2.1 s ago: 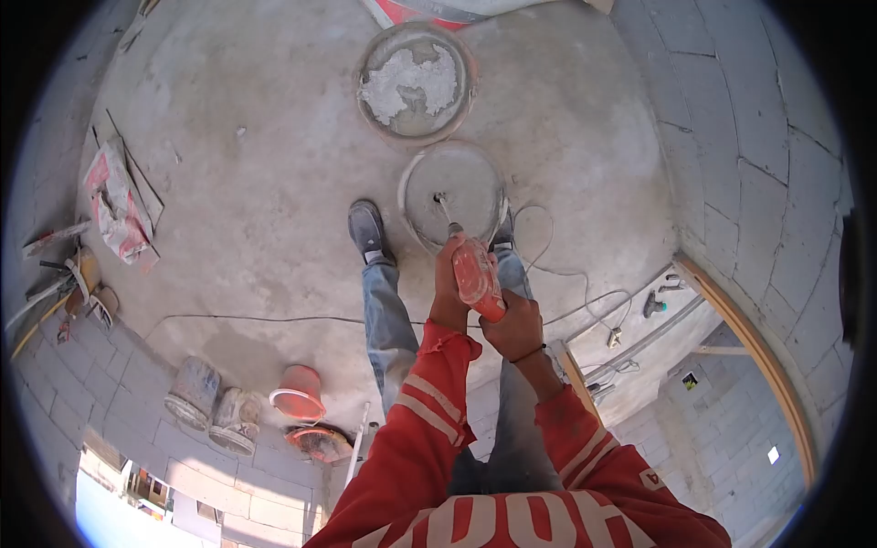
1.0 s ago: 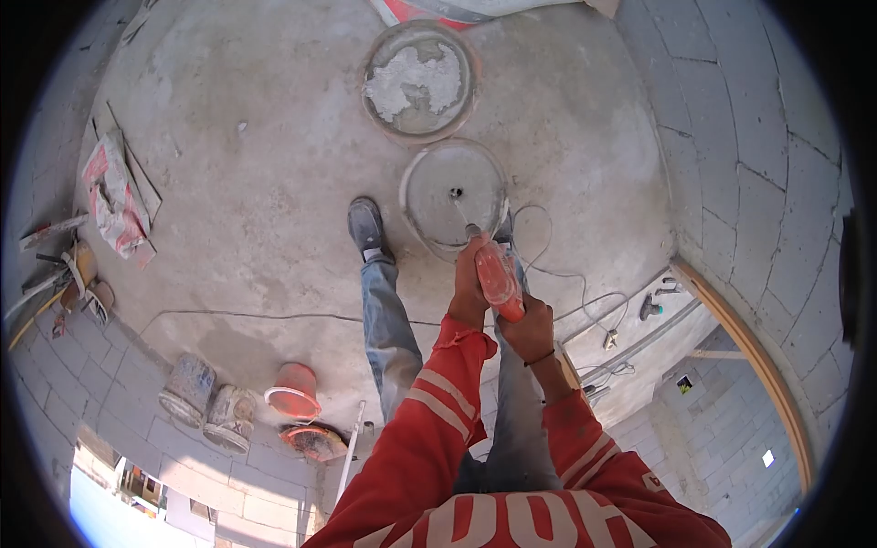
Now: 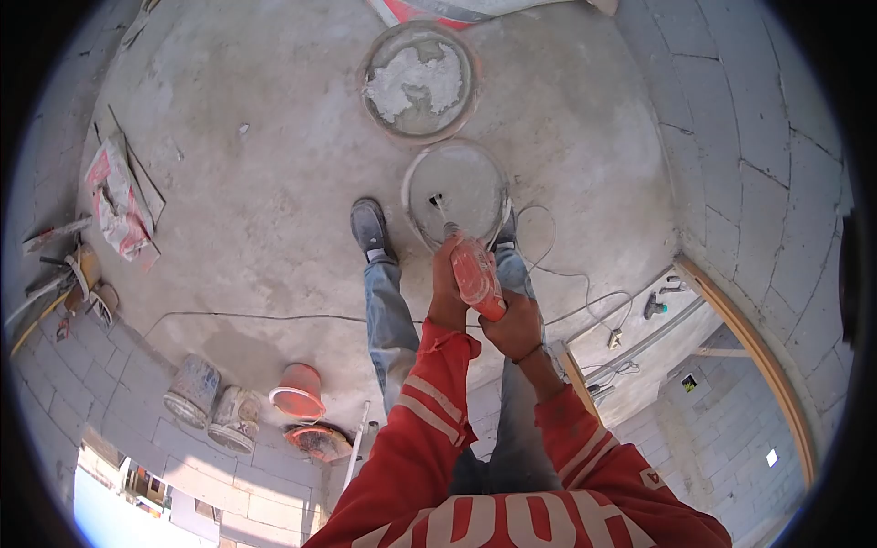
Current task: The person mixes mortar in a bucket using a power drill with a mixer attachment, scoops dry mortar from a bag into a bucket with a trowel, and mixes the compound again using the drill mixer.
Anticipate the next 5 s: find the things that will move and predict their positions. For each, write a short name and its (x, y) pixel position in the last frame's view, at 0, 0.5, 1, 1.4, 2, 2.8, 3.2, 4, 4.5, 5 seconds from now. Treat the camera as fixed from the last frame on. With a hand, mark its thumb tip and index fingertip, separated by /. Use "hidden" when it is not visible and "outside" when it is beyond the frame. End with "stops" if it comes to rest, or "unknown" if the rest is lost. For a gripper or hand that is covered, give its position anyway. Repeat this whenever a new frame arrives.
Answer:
red power drill with mixer attachment: (474, 273) (499, 255) (503, 282) (483, 296) (458, 305) (456, 277) (468, 265) (495, 274) (489, 271) (491, 255)
left hand: (455, 230)/(470, 237) (487, 211)/(495, 219) (491, 242)/(500, 251) (469, 255)/(488, 263) (440, 269)/(462, 273) (437, 239)/(454, 244) (449, 225)/(470, 230) (481, 233)/(489, 241) (476, 231)/(487, 239) (479, 212)/(490, 220)
right hand: (484, 312)/(494, 303) (505, 294)/(513, 284) (505, 320)/(513, 312) (487, 335)/(500, 330) (466, 343)/(479, 337) (470, 315)/(482, 308) (479, 309)/(488, 296) (498, 313)/(506, 303) (495, 310)/(504, 301) (497, 293)/(505, 281)

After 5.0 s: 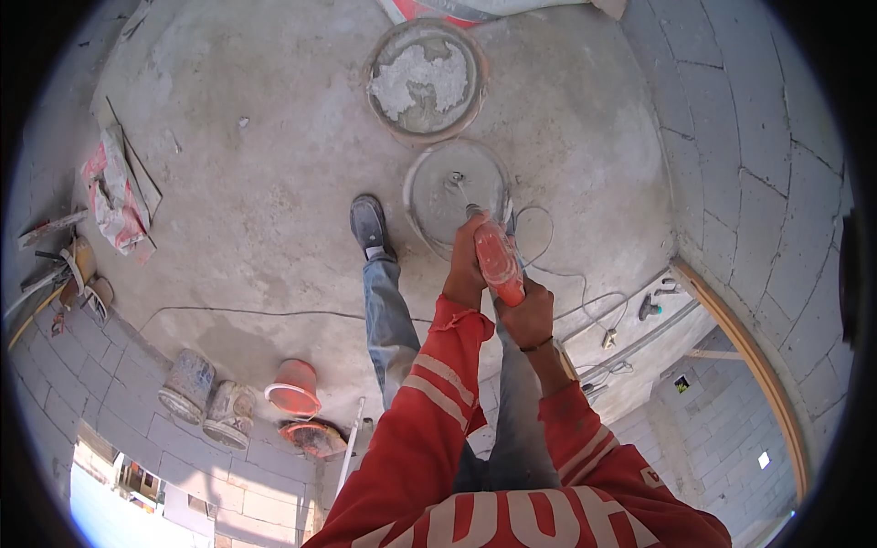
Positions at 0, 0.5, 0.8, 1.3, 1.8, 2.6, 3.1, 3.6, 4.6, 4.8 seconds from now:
red power drill with mixer attachment: (495, 256) (510, 274) (510, 278) (503, 284) (485, 292) (472, 273) (512, 270) (517, 275) (487, 255) (483, 257)
left hand: (483, 213)/(493, 222) (504, 233)/(508, 241) (501, 238)/(507, 247) (492, 243)/(498, 251) (469, 252)/(489, 264) (457, 233)/(468, 239) (506, 226)/(507, 233) (510, 234)/(516, 243) (474, 209)/(484, 216) (468, 212)/(478, 220)
right hand: (500, 295)/(508, 283) (512, 313)/(518, 304) (510, 318)/(516, 307) (508, 322)/(515, 313) (494, 329)/(504, 322) (483, 313)/(492, 308) (515, 308)/(520, 296) (519, 314)/(526, 303) (495, 295)/(508, 289) (489, 296)/(501, 287)

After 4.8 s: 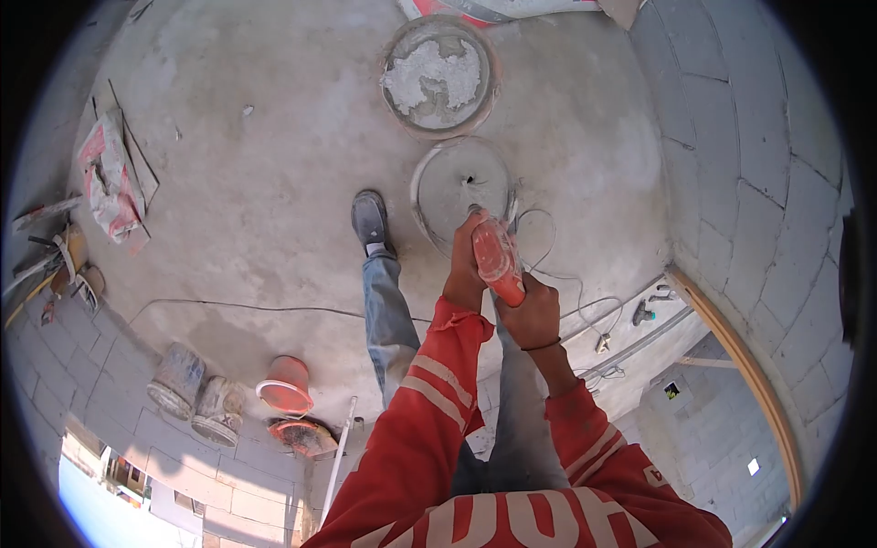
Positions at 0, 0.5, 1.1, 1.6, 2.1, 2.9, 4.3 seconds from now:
red power drill with mixer attachment: (495, 255) (496, 254) (487, 265) (482, 275) (478, 286) (479, 292) (490, 293)
left hand: (480, 210)/(490, 219) (480, 210)/(496, 223) (471, 223)/(488, 235) (469, 235)/(485, 245) (463, 245)/(477, 254) (463, 252)/(482, 263) (472, 253)/(491, 264)
right hand: (499, 294)/(512, 286) (499, 297)/(509, 289) (493, 308)/(503, 300) (489, 316)/(500, 309) (485, 326)/(497, 321) (486, 331)/(497, 325) (498, 332)/(507, 327)

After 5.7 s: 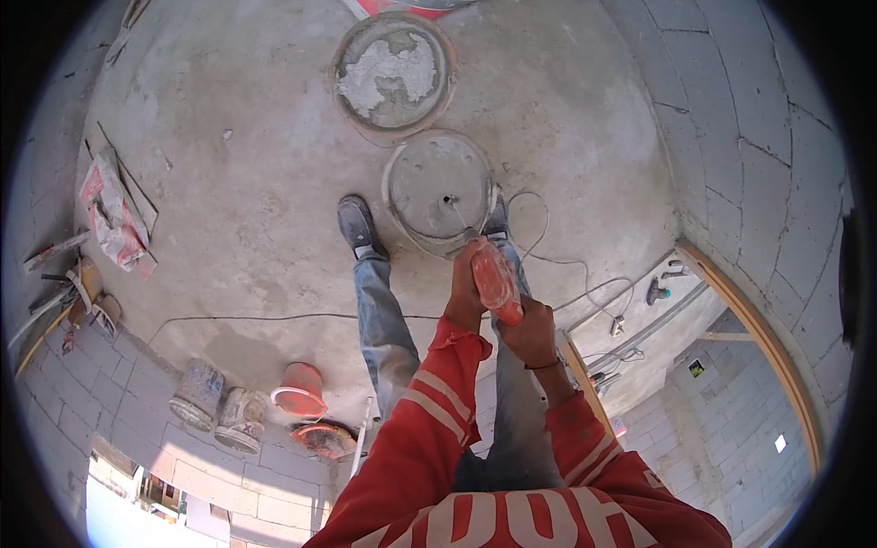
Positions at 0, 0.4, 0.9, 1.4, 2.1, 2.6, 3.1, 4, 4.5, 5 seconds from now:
red power drill with mixer attachment: (493, 277) (492, 262) (471, 252) (449, 260) (447, 281) (447, 281) (486, 257) (476, 272) (474, 257) (470, 258)
left hand: (479, 237)/(493, 245) (477, 222)/(491, 231) (456, 207)/(467, 215) (431, 214)/(449, 221) (428, 242)/(445, 247) (428, 241)/(444, 247) (473, 215)/(484, 224) (460, 232)/(478, 241) (458, 211)/(469, 221) (456, 216)/(470, 226)
right hand: (501, 318)/(511, 309) (496, 301)/(507, 295) (479, 293)/(492, 285) (462, 300)/(473, 287) (454, 322)/(466, 314) (457, 321)/(469, 315) (490, 300)/(497, 287) (483, 314)/(492, 304) (482, 299)/(494, 291) (480, 302)/(489, 290)

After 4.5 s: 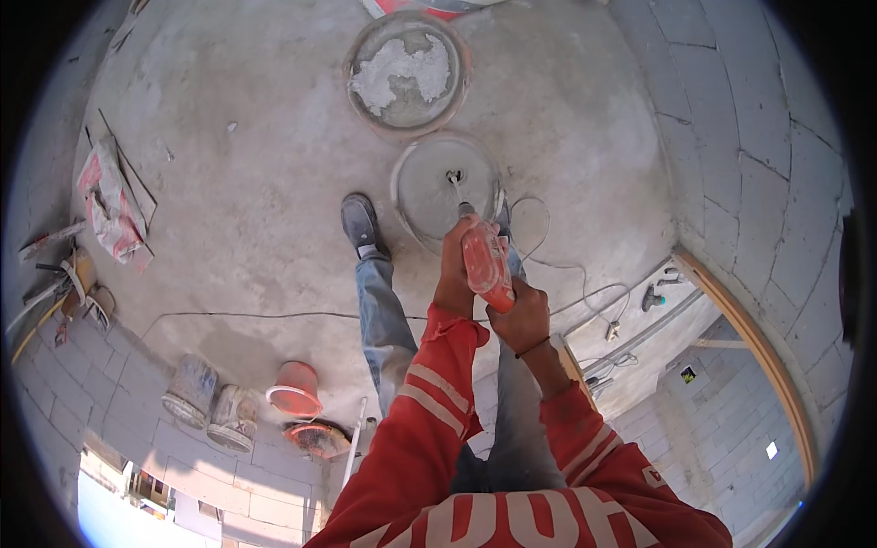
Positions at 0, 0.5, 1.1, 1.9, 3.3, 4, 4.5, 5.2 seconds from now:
red power drill with mixer attachment: (485, 259) (482, 260) (479, 264) (475, 275) (478, 265) (492, 258) (485, 270) (477, 275)
left hand: (471, 213)/(481, 223) (468, 218)/(482, 229) (463, 225)/(482, 235) (457, 234)/(476, 244) (462, 222)/(473, 229) (477, 214)/(482, 220) (470, 228)/(480, 236) (463, 234)/(476, 244)

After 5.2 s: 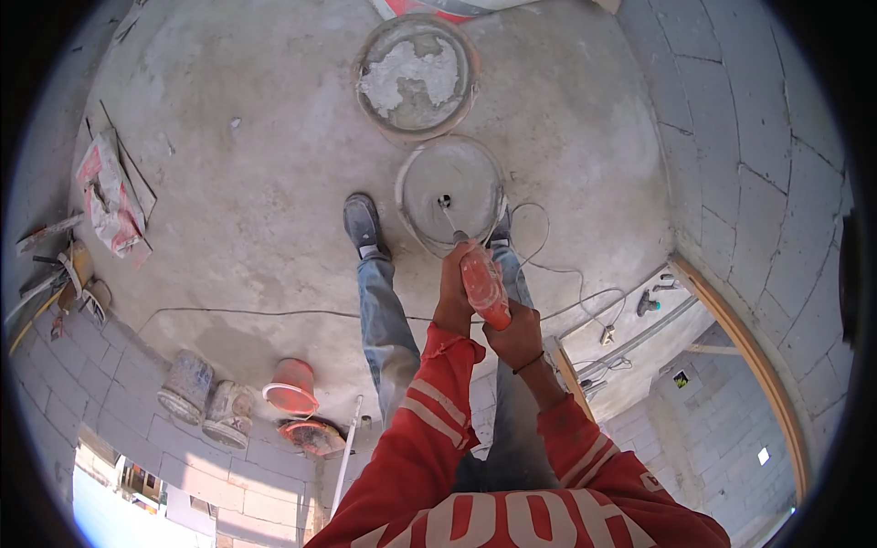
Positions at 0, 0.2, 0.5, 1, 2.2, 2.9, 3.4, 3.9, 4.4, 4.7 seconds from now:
red power drill with mixer attachment: (481, 281) (480, 283) (478, 282) (478, 268) (506, 259) (485, 255) (473, 257) stops
left hand: (468, 240)/(481, 249) (465, 241)/(478, 248) (463, 242)/(476, 251) (466, 227)/(476, 236) (495, 215)/(500, 222) (471, 209)/(478, 217) (455, 212)/(467, 220) stops
right hand: (491, 319)/(497, 310) (489, 322)/(496, 313) (486, 322)/(494, 315) (488, 307)/(496, 295) (510, 298)/(518, 288) (490, 293)/(500, 284) (481, 298)/(490, 286) (481, 299)/(489, 285) (479, 304)/(488, 295) (479, 302)/(489, 295)

